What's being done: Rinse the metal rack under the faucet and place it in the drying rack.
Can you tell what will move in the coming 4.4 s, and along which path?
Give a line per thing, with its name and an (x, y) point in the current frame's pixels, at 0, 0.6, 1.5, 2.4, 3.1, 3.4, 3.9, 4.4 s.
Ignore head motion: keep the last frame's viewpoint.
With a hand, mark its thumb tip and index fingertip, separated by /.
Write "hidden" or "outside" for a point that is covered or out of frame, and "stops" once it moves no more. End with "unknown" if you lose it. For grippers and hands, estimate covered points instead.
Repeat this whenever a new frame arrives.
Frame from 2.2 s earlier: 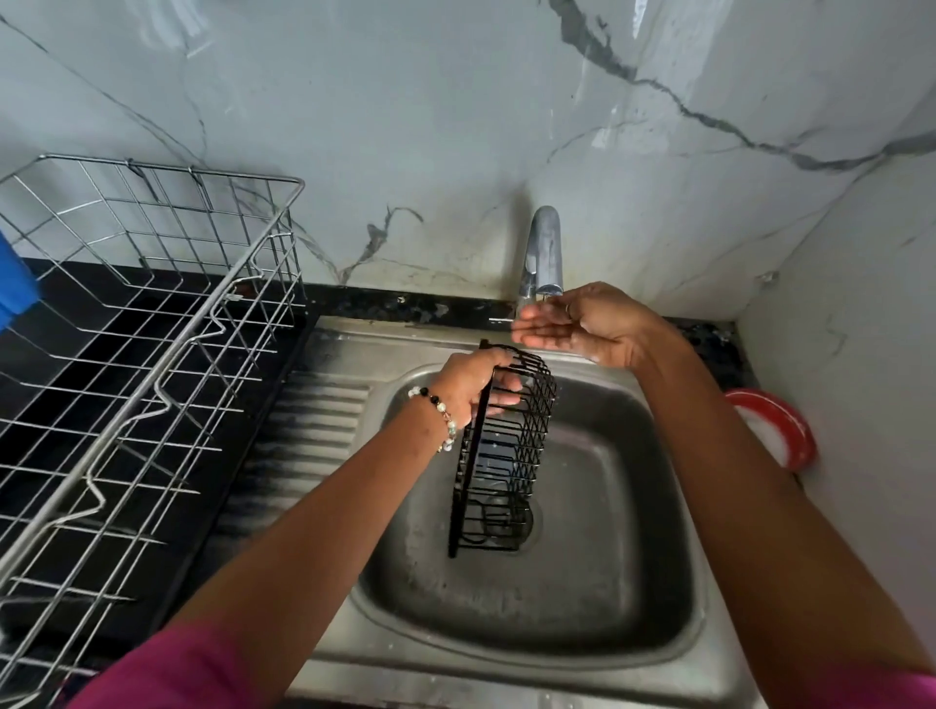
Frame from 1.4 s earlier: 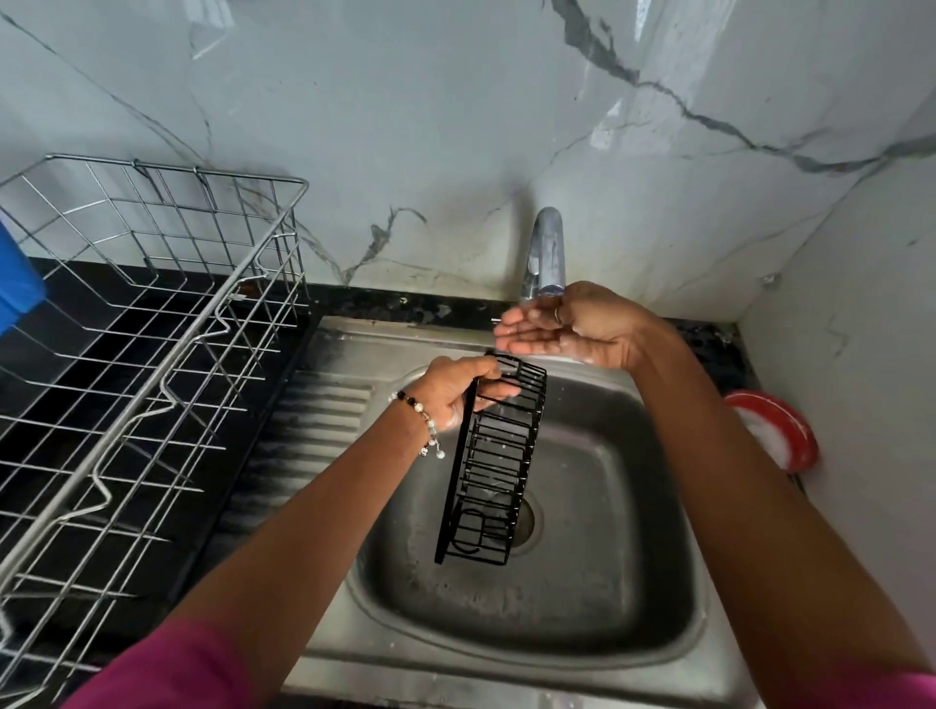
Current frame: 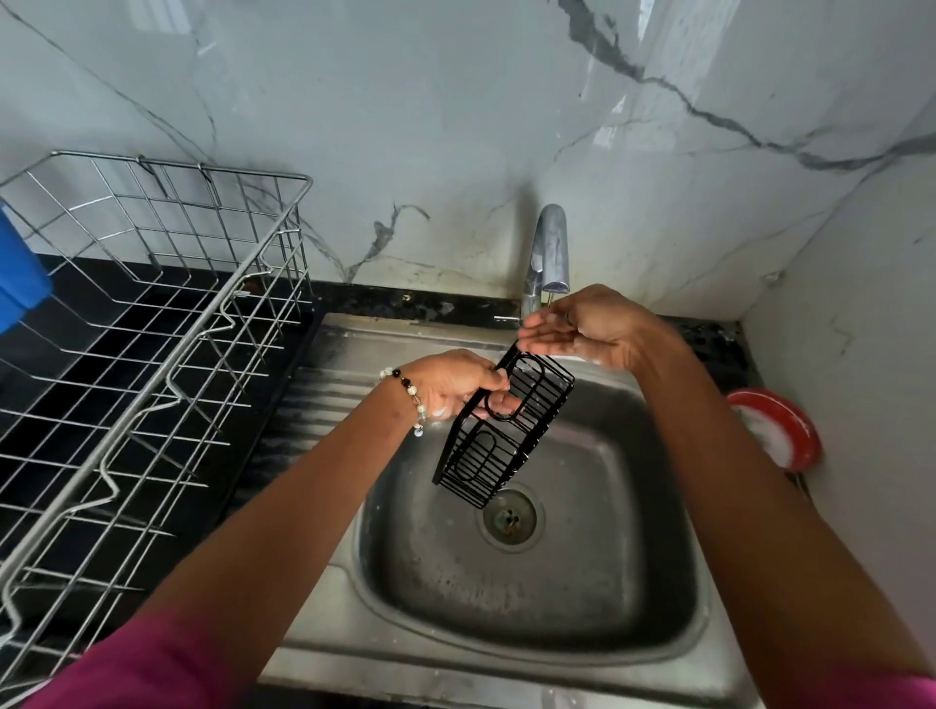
small black wire basket: (505, 427) (482, 413) (495, 418) (483, 429) (499, 416) (512, 423) (518, 429) (526, 406)
left hand: (502, 379)/(507, 389) (488, 353)/(475, 362) (494, 363)/(511, 381) (477, 338)/(484, 350) (447, 331)/(445, 360) (475, 351)/(466, 376) (482, 376)/(487, 398) (484, 345)/(493, 364)
right hand: (549, 326)/(526, 328) (550, 321)/(528, 325) (547, 312)/(527, 318) (548, 330)/(525, 333) (518, 368)/(526, 343) (521, 380)/(529, 352) (550, 309)/(541, 316) (553, 331)/(531, 333)

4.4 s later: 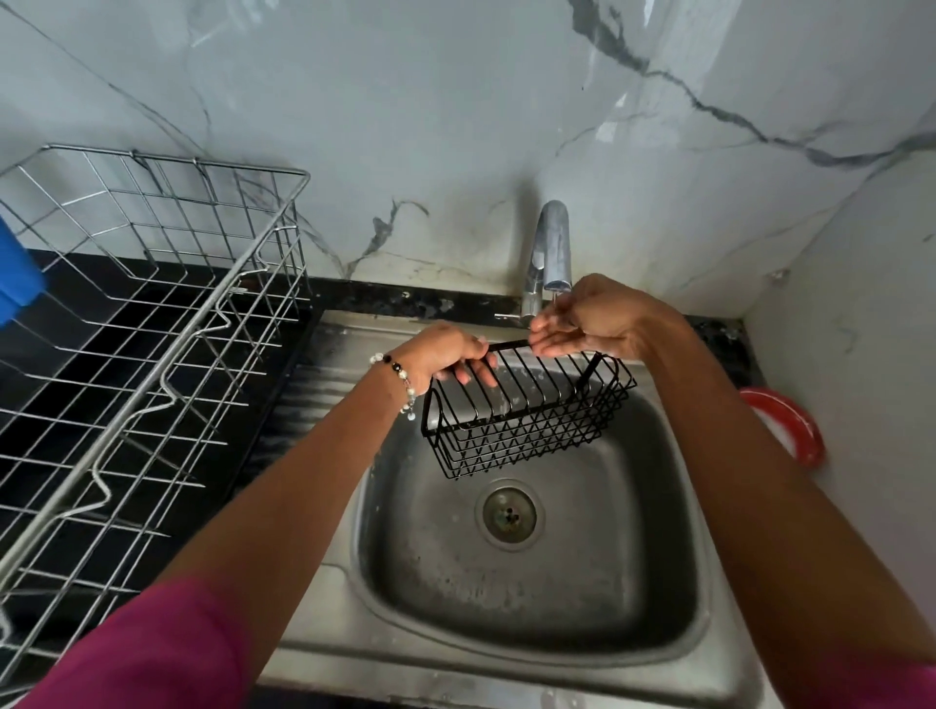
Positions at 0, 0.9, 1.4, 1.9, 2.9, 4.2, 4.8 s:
small black wire basket: (526, 406) (504, 406) (483, 408) (473, 408) (505, 396) (551, 383) (564, 368)
left hand: (484, 344)/(493, 364) (458, 348)/(464, 365) (420, 366)/(430, 382) (403, 369)/(414, 380) (428, 363)/(438, 371) (528, 368)/(510, 343) (531, 351)/(512, 336)
right hand: (554, 331)/(532, 333) (551, 330)/(524, 327) (567, 323)/(543, 322) (553, 310)/(532, 314) (545, 359)/(576, 305) (552, 322)/(527, 313) (554, 344)/(531, 343)

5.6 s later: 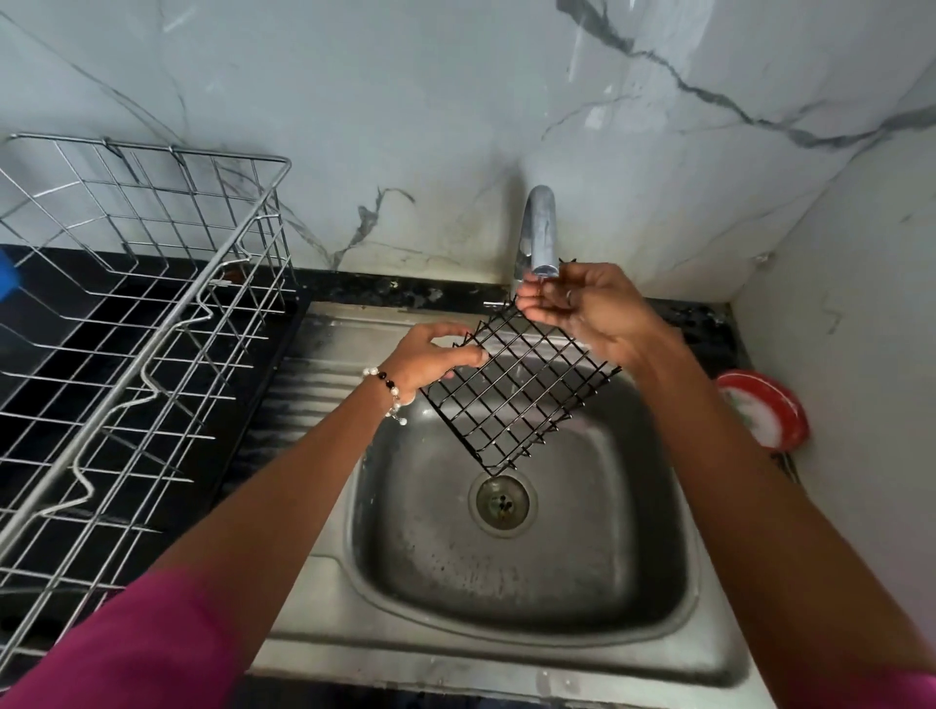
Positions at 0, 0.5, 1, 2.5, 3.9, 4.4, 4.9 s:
small black wire basket: (524, 374) (478, 374) (503, 411) (522, 407) (499, 462) (496, 456) (537, 479)
left hand: (488, 360)/(477, 336) (424, 384)/(417, 357) (453, 417)/(445, 368) (438, 405)/(444, 407) (450, 403)/(433, 401) (452, 399)/(434, 393) (461, 412)/(451, 418)
right hand: (548, 296)/(529, 286) (463, 222)/(472, 275) (558, 290)/(565, 311) (570, 352)/(549, 330) (505, 325)/(483, 323) stops

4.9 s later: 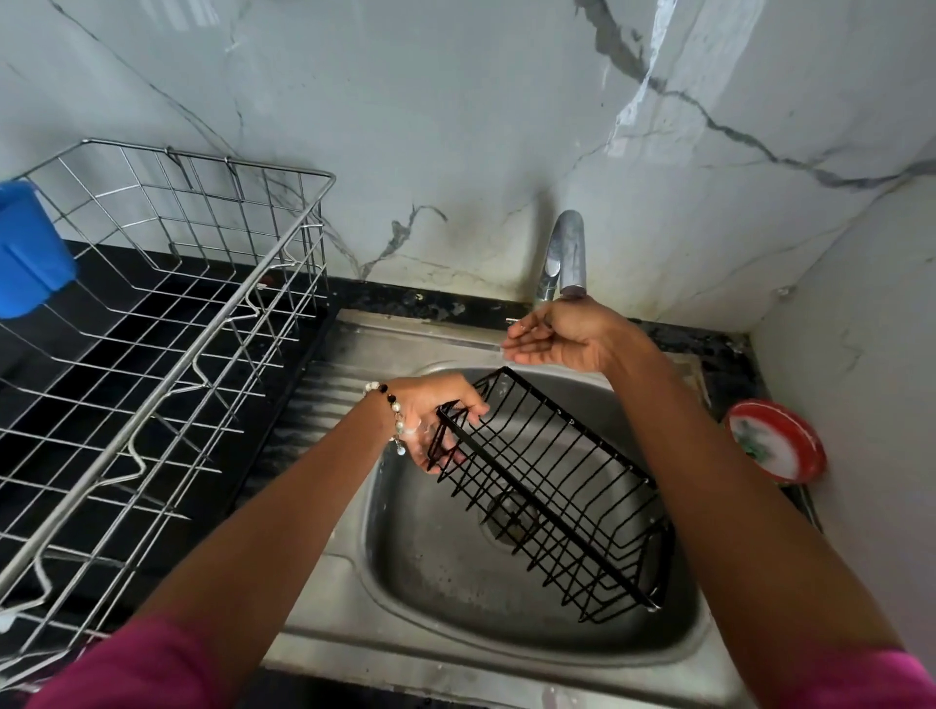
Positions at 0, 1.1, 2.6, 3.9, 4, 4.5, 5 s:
small black wire basket: (553, 494) (501, 447) (484, 427) (461, 375) (464, 372) (467, 344) (482, 351)
left hand: (482, 423)/(471, 429) (473, 379)/(450, 369) (482, 353)/(451, 350) (446, 320)/(428, 283) (440, 324)/(429, 282) (418, 347)/(427, 284) (417, 360)/(427, 296)
right hand: (527, 337)/(511, 339) (553, 344)/(535, 345) (557, 364)/(537, 363) (560, 379)/(538, 376) (561, 383)/(541, 382) (560, 366)/(543, 361) (556, 389)/(536, 390)

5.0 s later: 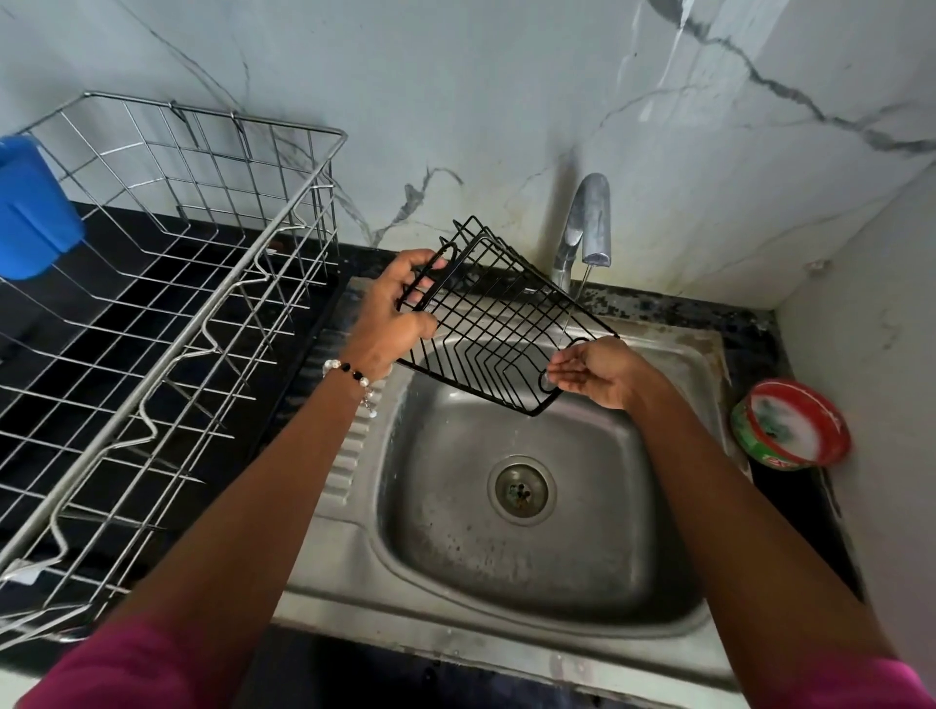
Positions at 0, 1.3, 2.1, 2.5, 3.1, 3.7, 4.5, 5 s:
small black wire basket: (497, 322) (599, 362) (680, 363) (675, 338) (681, 336) (654, 331) (652, 342) (658, 363)
left hand: (431, 330)/(442, 263) (494, 363)/(513, 344) (565, 339)/(580, 330) (555, 310)/(564, 284) (562, 310)/(567, 290) (544, 331)/(552, 314) (511, 314)/(550, 330) (514, 315)/(551, 339)
right hand: (572, 363)/(551, 363) (581, 314)/(561, 308) (598, 323)/(572, 313) (578, 316)/(558, 311) (587, 334)/(563, 331) (583, 324)/(557, 321) (578, 302)/(549, 295) (578, 304)/(549, 300)

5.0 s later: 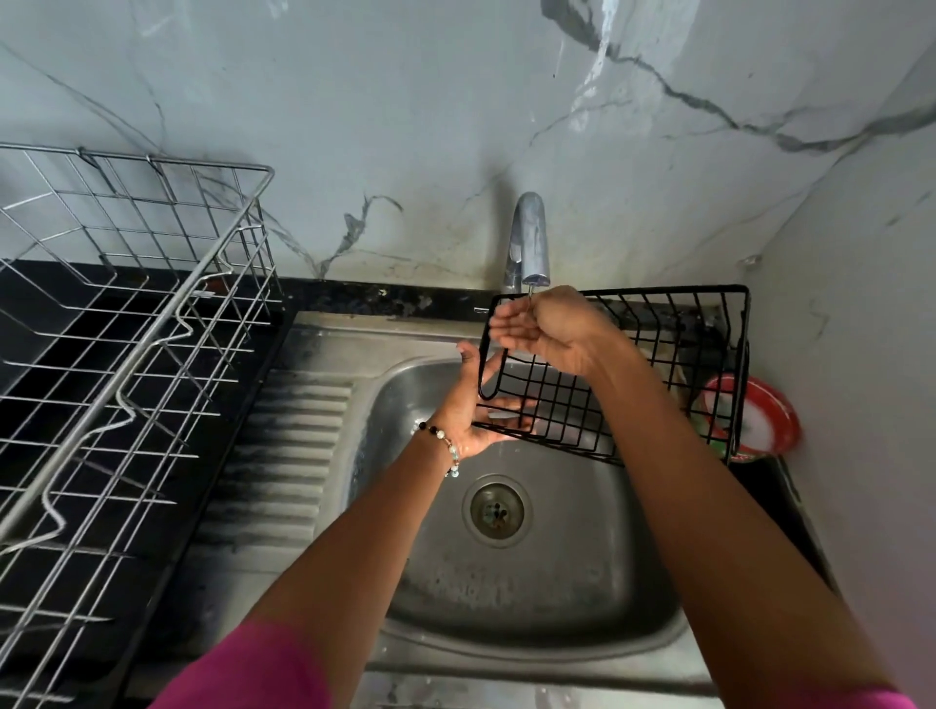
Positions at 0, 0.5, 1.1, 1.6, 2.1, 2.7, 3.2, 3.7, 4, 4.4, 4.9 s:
small black wire basket: (611, 371) (582, 408) (527, 407) (512, 392) (491, 374) (485, 369) (481, 365) (482, 363) (475, 355) (473, 355) (447, 351)
left hand: (465, 338)/(507, 357) (476, 328)/(482, 346) (477, 317)/(461, 327) (464, 307)/(446, 313) (455, 289)/(436, 289) (454, 284)/(434, 282) (448, 280)/(426, 278) (448, 277)/(426, 276) (442, 265)/(420, 265) (439, 264)/(415, 266) (373, 278)/(356, 296)
right hand: (526, 322)/(497, 321) (533, 354)/(509, 348) (522, 346)/(499, 333) (510, 353)/(488, 341) (513, 351)/(492, 336) (516, 366)/(492, 354) (522, 367)/(500, 362) (527, 370)/(505, 366) (526, 366)/(508, 354) (526, 365)/(502, 354) (576, 358)/(573, 344)

